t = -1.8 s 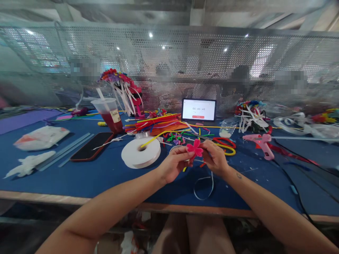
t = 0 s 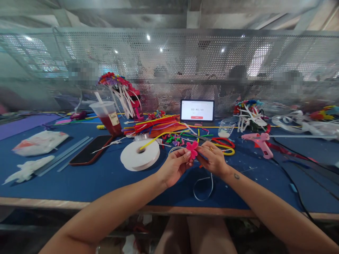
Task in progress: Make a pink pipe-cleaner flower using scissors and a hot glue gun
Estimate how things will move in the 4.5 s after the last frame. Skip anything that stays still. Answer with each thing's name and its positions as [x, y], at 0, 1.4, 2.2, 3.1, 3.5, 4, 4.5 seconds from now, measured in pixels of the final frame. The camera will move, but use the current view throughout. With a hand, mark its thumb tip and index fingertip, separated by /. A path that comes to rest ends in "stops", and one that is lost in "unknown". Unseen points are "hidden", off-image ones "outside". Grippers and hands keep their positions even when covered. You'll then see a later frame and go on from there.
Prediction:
pink pipe-cleaner flower with white stem: [192, 150] [194, 146] [192, 138] [191, 140] [190, 140] [189, 139] [191, 141]
left hand: [194, 154]/[192, 157] [189, 159]/[190, 153] [188, 150]/[190, 148] [187, 147]/[185, 149] [185, 146]/[186, 148] [184, 144]/[184, 147] [186, 147]/[186, 150]
right hand: [196, 153]/[190, 148] [194, 147]/[193, 156] [194, 140]/[194, 148] [193, 139]/[193, 147] [190, 137]/[190, 147] [186, 146]/[184, 150] [189, 149]/[184, 151]

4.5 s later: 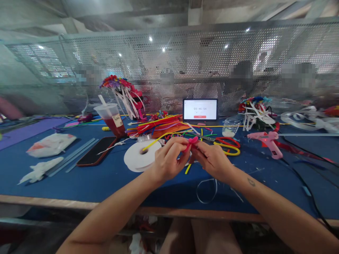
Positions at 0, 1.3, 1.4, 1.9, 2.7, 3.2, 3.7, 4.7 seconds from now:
pink pipe-cleaner flower with white stem: [193, 142] [196, 152] [197, 152] [196, 155] [195, 155] [194, 154] [194, 155] [196, 158]
left hand: [188, 148]/[188, 151] [192, 163]/[193, 169] [192, 166]/[193, 170] [192, 169]/[197, 172] [193, 167]/[193, 169] stops
right hand: [191, 150]/[186, 152] [199, 158]/[195, 161] [199, 159]/[197, 162] [201, 161]/[198, 165] [199, 162]/[195, 166] [198, 160]/[193, 164] [198, 161]/[194, 167] [200, 162]/[194, 170]

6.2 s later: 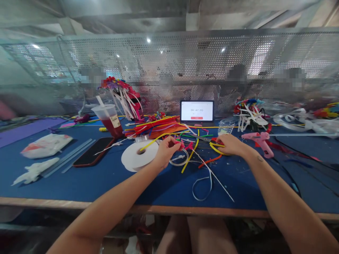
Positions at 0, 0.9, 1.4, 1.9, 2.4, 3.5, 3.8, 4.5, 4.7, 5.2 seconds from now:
scissors with yellow and red handles: [215, 144] [218, 137] [206, 152] [205, 155] [205, 154] [205, 154] [205, 154] [205, 151] [211, 145] [206, 141]
left hand: [183, 144]/[178, 145] [182, 143]/[179, 140] [179, 139]/[175, 139] [178, 141]/[176, 140] [179, 141]/[177, 139] [180, 141]/[178, 139] [181, 142]/[178, 140] [184, 143]/[180, 142] [181, 141]/[182, 139] [181, 144]/[182, 143]
right hand: [218, 148]/[216, 146] [210, 138]/[211, 139] [200, 156]/[204, 148] [198, 155]/[203, 146] [198, 154]/[204, 146] [198, 153]/[205, 146] [197, 154]/[204, 147] [199, 150]/[207, 149] [207, 146]/[216, 144] [217, 143]/[228, 148]

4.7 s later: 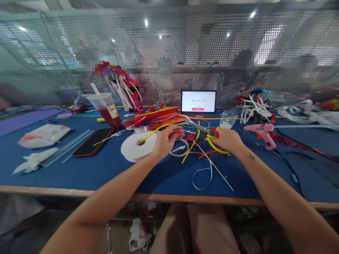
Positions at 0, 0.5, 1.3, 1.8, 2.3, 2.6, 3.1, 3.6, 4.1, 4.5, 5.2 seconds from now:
small pink pipe-cleaner petal: [181, 133] [182, 134] [182, 134] [187, 140] [190, 142] stops
pink hot glue gun: [264, 132] [264, 132] [269, 125] [226, 138] [225, 139] [225, 140] [226, 139] [226, 140] stops
left hand: [182, 132]/[183, 130] [181, 135]/[182, 134] [180, 135]/[182, 135] [184, 142]/[185, 144] [186, 145]/[186, 147] stops
right hand: [208, 138]/[217, 136] [219, 135]/[229, 140] [254, 130]/[259, 135] [217, 144]/[217, 148] [217, 146]/[218, 151] [218, 147]/[218, 150] [218, 146]/[217, 150] [218, 148]/[218, 151] [217, 149]/[218, 153] stops

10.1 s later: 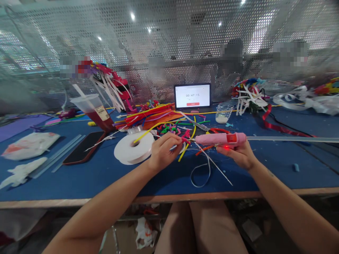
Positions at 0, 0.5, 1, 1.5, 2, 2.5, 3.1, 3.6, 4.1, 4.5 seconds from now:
small pink pipe-cleaner petal: [185, 140] [186, 141] [185, 140] [183, 139] [180, 136] [175, 131] [176, 131] [175, 130] [176, 131] [179, 132]
pink hot glue gun: [225, 140] [225, 139] [225, 140] [226, 140] [223, 141] [227, 139] [261, 121] stops
left hand: [182, 142]/[182, 145] [183, 144]/[182, 146] [182, 143]/[181, 146] [181, 141]/[179, 144] [177, 138]/[176, 141] [174, 133]/[172, 135] [175, 132]/[173, 131] [174, 131]/[173, 130] [174, 133]/[175, 132] [176, 135]/[179, 135]
right hand: [216, 149]/[208, 141] [215, 148]/[214, 147] [216, 149]/[207, 141] [216, 149]/[209, 142] [215, 152]/[208, 143] [219, 147]/[213, 142] [254, 121]/[260, 133] unknown

